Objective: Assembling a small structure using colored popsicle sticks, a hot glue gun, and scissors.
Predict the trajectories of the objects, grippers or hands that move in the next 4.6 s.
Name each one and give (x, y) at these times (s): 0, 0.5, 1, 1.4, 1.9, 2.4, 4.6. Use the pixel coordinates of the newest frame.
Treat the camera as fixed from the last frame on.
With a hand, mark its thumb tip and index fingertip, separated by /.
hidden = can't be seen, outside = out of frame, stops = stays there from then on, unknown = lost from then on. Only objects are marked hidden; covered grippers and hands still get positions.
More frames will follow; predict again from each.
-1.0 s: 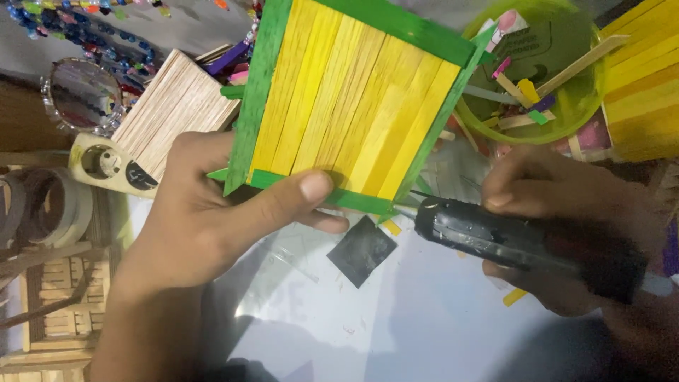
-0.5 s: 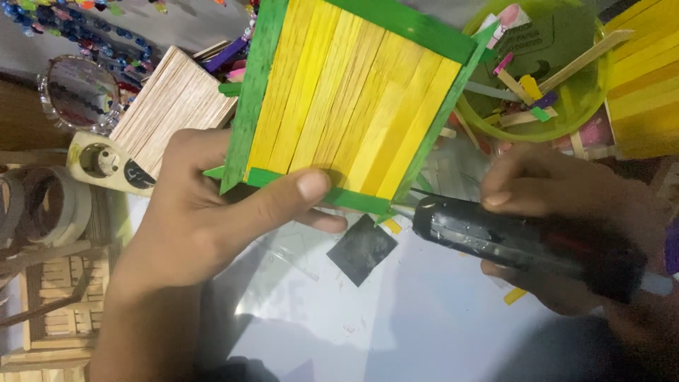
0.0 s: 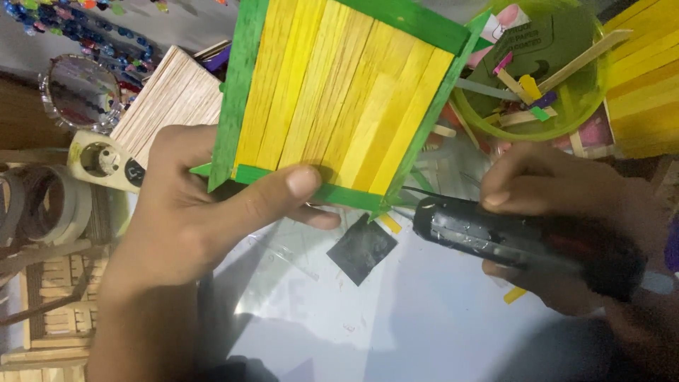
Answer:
yellow and green popsicle stick structure: (337, 98) (350, 109) (351, 114) (351, 114) (351, 115) (349, 114) (207, 81)
black hot glue gun: (525, 244) (576, 168) (586, 138) (590, 140) (594, 140) (587, 151) (372, 265)
left hand: (310, 181)/(333, 163) (318, 202)/(332, 192) (324, 203)/(330, 201) (326, 204)/(332, 203) (323, 206)/(325, 205) (321, 202)/(327, 198) (95, 96)/(111, 80)
right hand: (486, 261)/(481, 191) (559, 164)/(497, 190) (565, 163)/(591, 108) (558, 169)/(582, 134) (567, 171)/(605, 115) (557, 176)/(584, 126) (406, 309)/(398, 288)

